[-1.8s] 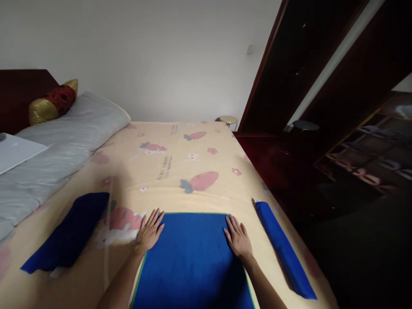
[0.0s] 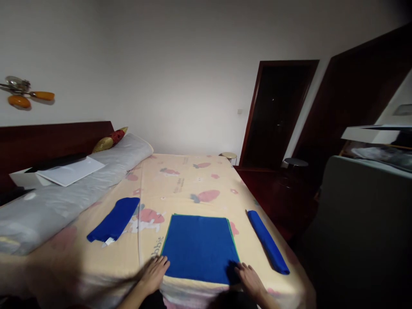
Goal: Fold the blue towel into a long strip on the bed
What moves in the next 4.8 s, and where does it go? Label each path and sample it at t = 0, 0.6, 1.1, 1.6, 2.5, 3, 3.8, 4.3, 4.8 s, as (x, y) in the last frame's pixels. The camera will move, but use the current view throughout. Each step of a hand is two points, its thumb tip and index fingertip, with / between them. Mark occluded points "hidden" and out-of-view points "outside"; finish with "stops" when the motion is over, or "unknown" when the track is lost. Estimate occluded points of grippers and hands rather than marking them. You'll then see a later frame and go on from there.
left hand: (156, 277)/(170, 263) (152, 268)/(160, 266) (156, 260)/(157, 257) (156, 269)/(157, 265) (156, 264)/(158, 263) (155, 264)/(161, 258) (170, 265)/(169, 260) (186, 287)/(196, 267) (171, 283)/(181, 263)
right hand: (244, 280)/(234, 269) (251, 273)/(242, 271) (248, 269)/(242, 266) (251, 275)/(242, 270) (249, 274)/(245, 271) (250, 271)/(240, 263) (216, 297)/(205, 271) (218, 302)/(208, 273) (230, 295)/(219, 273)

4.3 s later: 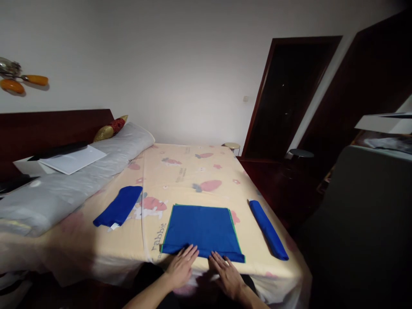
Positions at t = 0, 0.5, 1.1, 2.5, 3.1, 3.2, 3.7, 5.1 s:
left hand: (188, 269)/(197, 252) (174, 265)/(183, 248) (161, 255)/(170, 244) (159, 250)/(163, 248) (181, 268)/(193, 253) (186, 275)/(196, 257) (171, 256)/(176, 244) (198, 260)/(204, 247)
right hand: (218, 283)/(209, 257) (230, 277)/(220, 257) (246, 266)/(236, 255) (245, 257)/(242, 257) (224, 271)/(213, 253) (222, 283)/(206, 256) (233, 263)/(227, 259) (206, 260)/(204, 247)

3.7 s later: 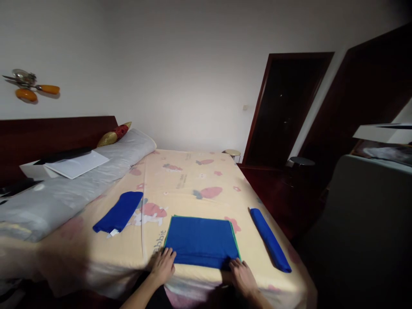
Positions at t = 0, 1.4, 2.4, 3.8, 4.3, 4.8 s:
left hand: (171, 265)/(175, 253) (199, 270)/(204, 256) (170, 266)/(181, 257) (188, 284)/(199, 264) (184, 263)/(189, 254) (171, 250)/(174, 242)
right hand: (234, 274)/(228, 269) (206, 270)/(204, 256) (237, 275)/(227, 264) (216, 284)/(213, 262) (220, 269)/(219, 255) (235, 262)/(231, 254)

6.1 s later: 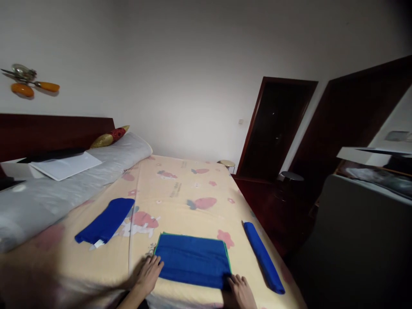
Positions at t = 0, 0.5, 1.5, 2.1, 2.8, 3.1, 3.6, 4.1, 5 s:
blue towel with green trim: (192, 259) (191, 268) (190, 265) (191, 264) (189, 265) (191, 265) (190, 264) (190, 275) (189, 271)
left hand: (150, 272)/(163, 263) (151, 273)/(155, 269) (169, 268)/(170, 262) (168, 269)/(169, 260) (156, 257)/(156, 246) (165, 280)/(171, 265) (153, 278)/(162, 269) (149, 279)/(153, 271) (163, 293)/(178, 275)
right hand: (236, 286)/(226, 281) (236, 288)/(229, 277) (211, 285)/(210, 271) (212, 279)/(212, 268) (227, 272)/(226, 262) (223, 285)/(218, 277) (234, 286)/(225, 277) (235, 288)/(228, 281) (228, 306)/(215, 276)

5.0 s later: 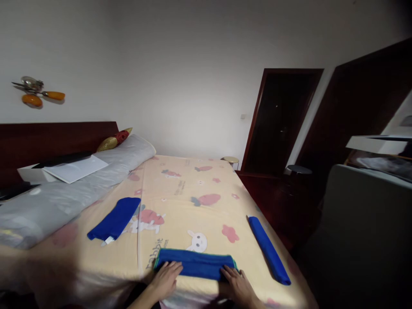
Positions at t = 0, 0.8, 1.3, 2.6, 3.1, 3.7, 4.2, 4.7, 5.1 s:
left hand: (171, 284)/(184, 268) (160, 272)/(170, 259) (162, 267)/(169, 260) (162, 272)/(170, 254) (190, 275)/(198, 255) (159, 266)/(167, 254) (165, 265)/(173, 257) (189, 266)/(192, 256) (172, 268)/(173, 253)
right hand: (234, 296)/(221, 269) (238, 283)/(225, 269) (234, 280)/(229, 274) (241, 285)/(228, 263) (201, 273)/(197, 256) (230, 275)/(221, 260) (223, 275)/(213, 259) (194, 268)/(192, 256) (216, 273)/(214, 256)

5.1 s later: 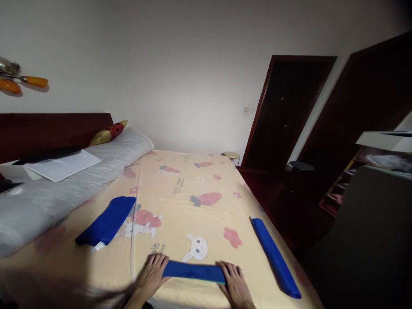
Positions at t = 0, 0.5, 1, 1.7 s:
blue towel with green trim: (194, 271) (194, 271) (195, 263) (274, 267)
left hand: (169, 278)/(170, 259) (152, 275)/(161, 257) (157, 276)/(162, 258) (162, 273)/(164, 258)
right hand: (217, 283)/(215, 263) (233, 283)/(225, 266) (240, 265)/(235, 263) (288, 236)/(282, 235)

